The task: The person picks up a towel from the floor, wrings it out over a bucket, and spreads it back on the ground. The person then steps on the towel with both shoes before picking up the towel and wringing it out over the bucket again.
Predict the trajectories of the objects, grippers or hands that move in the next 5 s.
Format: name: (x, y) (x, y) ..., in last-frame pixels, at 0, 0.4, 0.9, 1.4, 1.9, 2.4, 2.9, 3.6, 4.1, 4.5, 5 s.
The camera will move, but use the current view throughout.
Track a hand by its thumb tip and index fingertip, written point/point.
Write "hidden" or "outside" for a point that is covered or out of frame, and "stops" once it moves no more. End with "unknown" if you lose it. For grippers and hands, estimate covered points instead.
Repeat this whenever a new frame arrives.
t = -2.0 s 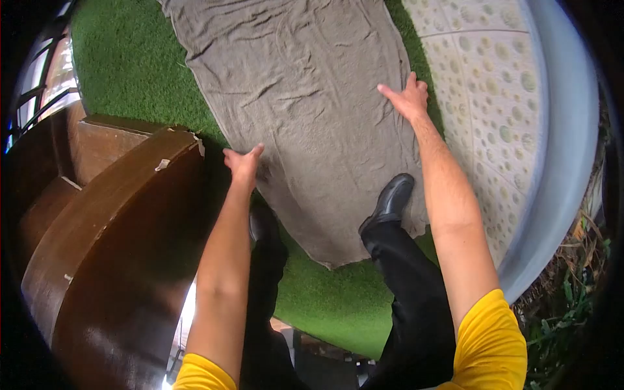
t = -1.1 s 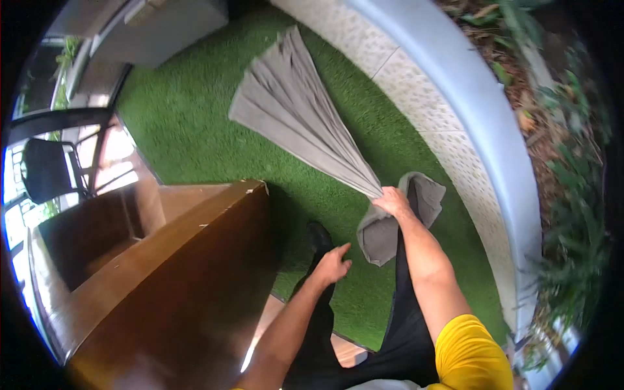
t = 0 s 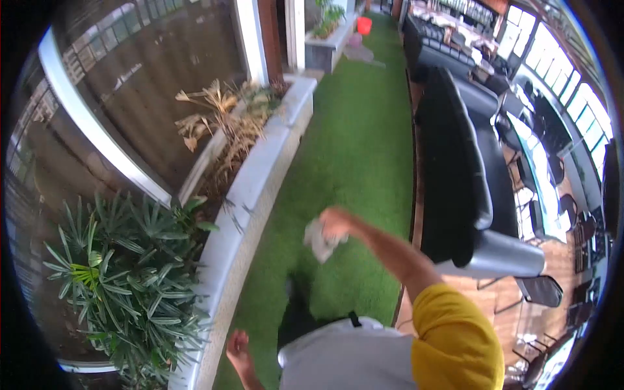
grey-brown towel: (322, 239) (375, 134) (416, 83) (416, 50) (406, 25) (412, 11) (416, 10) (407, 9) (399, 3) (395, 7) (391, 9)
left hand: (243, 340)/(236, 334) (245, 233)/(240, 227) (419, 78)/(418, 65) (413, 44)/(416, 42) (410, 19)/(416, 18) (415, 4)/(416, 2) outside (399, 16)/(399, 16) (397, 7)/(400, 9) (394, 6)/(396, 7) (390, 5)/(390, 9)
right hand: (327, 234)/(325, 228) (393, 116)/(394, 113) (421, 69)/(419, 68) (420, 45)/(419, 44) (411, 25)/(413, 24) (407, 30)/(415, 28) (413, 23)/(416, 23) (409, 1)/(409, 1) outside (393, 4)/(394, 5) (391, 8)/(390, 9)

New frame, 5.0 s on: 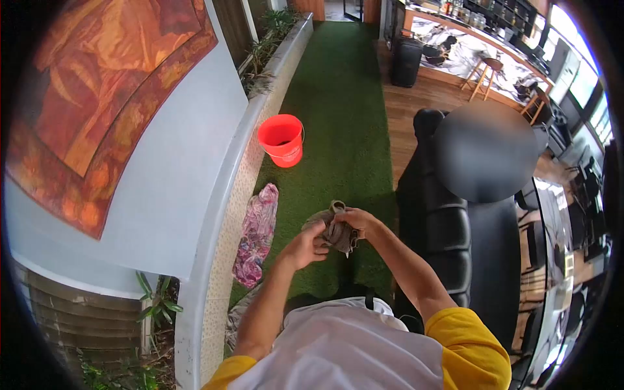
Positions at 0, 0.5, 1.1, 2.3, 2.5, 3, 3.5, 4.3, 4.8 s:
grey-brown towel: (334, 231) (316, 127) (288, 65) (266, 96) (272, 109) (277, 118) (277, 113) (278, 114) (279, 108)
left hand: (322, 224)/(325, 230) (323, 135)/(313, 106) (291, 67)/(284, 55) (258, 111)/(259, 109) (265, 119)/(267, 118) (267, 129)/(267, 129) (265, 119)/(265, 120) (267, 116)/(268, 125) (274, 117)/(272, 123)
right hand: (334, 219)/(331, 215) (314, 109)/(305, 116) (291, 50)/(285, 66) (273, 82)/(267, 80) (281, 101)/(280, 101) (284, 109)/(284, 109) (286, 106)/(285, 109) (287, 106)/(284, 108) (283, 99)/(279, 99)

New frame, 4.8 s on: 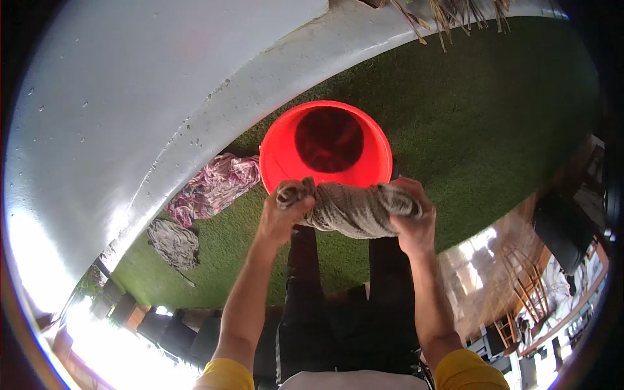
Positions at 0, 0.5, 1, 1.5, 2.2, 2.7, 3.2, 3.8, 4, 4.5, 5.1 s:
grey-brown towel: (349, 210) (333, 195) (338, 187) (336, 202) (324, 243) (344, 247) (333, 299) (329, 190) (335, 191) (345, 239) (351, 294)
left hand: (310, 205)/(301, 189) (342, 170)/(341, 170) (340, 155)/(330, 149) (318, 179)/(302, 170) (292, 260)/(278, 253) (293, 251)/(293, 243) (295, 238)/(311, 238) (301, 166)/(300, 165) (296, 171)/(289, 173) (351, 264)/(336, 257) (304, 239)/(319, 244)
right hand: (392, 211)/(393, 187) (315, 246)/(311, 237) (317, 223)/(311, 215) (361, 206)/(373, 195) (369, 217)/(363, 204) (406, 237)/(398, 204) (362, 356)/(365, 323) (355, 221)/(351, 197) (388, 190)/(371, 191) (374, 213)/(354, 205) (386, 337)/(392, 314)

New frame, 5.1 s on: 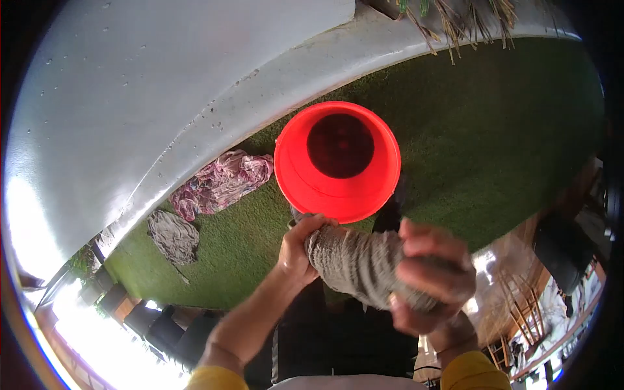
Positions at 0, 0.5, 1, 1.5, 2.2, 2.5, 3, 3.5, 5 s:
grey-brown towel: (363, 265) (351, 213) (349, 198) (324, 219) (354, 339) (357, 247) (349, 213) (385, 359) (121, 336)
left hand: (317, 217)/(331, 223) (357, 196)/(357, 199) (361, 182)/(360, 182) (323, 189)/(321, 189) (389, 257)/(379, 270) (383, 212)/(374, 216) (359, 183)/(355, 183) (306, 335)/(326, 326) (120, 342)/(119, 336)
right hand: (401, 301)/(409, 269) (326, 263)/(330, 249) (317, 223)/(318, 213) (348, 261)/(359, 251) outside (307, 290)/(310, 276) (322, 246)/(320, 235) (471, 364)/(452, 338) (116, 328)/(119, 329)

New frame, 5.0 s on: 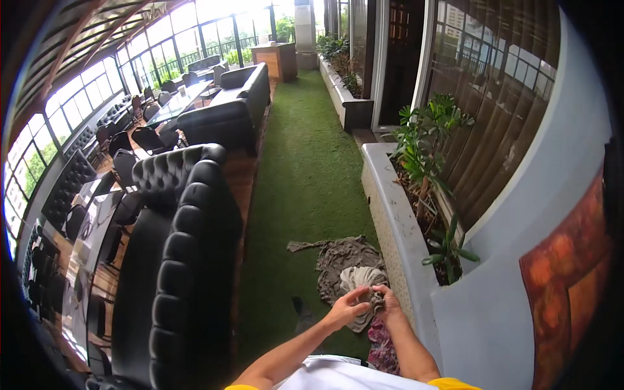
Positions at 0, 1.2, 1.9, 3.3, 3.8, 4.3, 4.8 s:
grey-brown towel: (362, 289) (354, 169) (344, 141) (359, 105) (343, 95) (331, 87) (317, 67)
left hand: (367, 305)/(366, 289) (265, 158)/(265, 159) (275, 127)/(276, 129) (307, 95)/(307, 97) (291, 92)/(290, 95) (287, 86)/(287, 88) (291, 66)/(290, 67)
right hand: (375, 287)/(370, 288) (356, 170)/(357, 171) (342, 138)/(348, 144) (358, 102)/(362, 108) (342, 93)/(345, 97) (328, 86)/(330, 90) (317, 66)/(319, 68)

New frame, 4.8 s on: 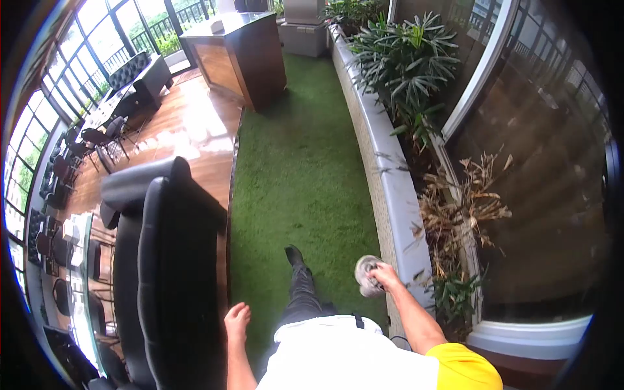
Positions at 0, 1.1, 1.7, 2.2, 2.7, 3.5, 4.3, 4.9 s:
grey-brown towel: (368, 275) (242, 108) (272, 44) (294, 22) (300, 16) (298, 12) (286, 15) (280, 13)
left hand: (246, 310)/(244, 304) (232, 106)/(237, 104) (262, 43)/(263, 44) (286, 19)/(288, 20) (293, 12)/(295, 14) (291, 9)/(293, 10) (279, 13)/(281, 14) (274, 12)/(276, 13)
right hand: (368, 277)/(375, 265) (353, 112)/(354, 116) (311, 48)/(311, 51) (335, 67)/(334, 67) (335, 48)/(334, 49) (330, 33)/(329, 33) (325, 31)/(324, 32) (321, 26)/(321, 27)

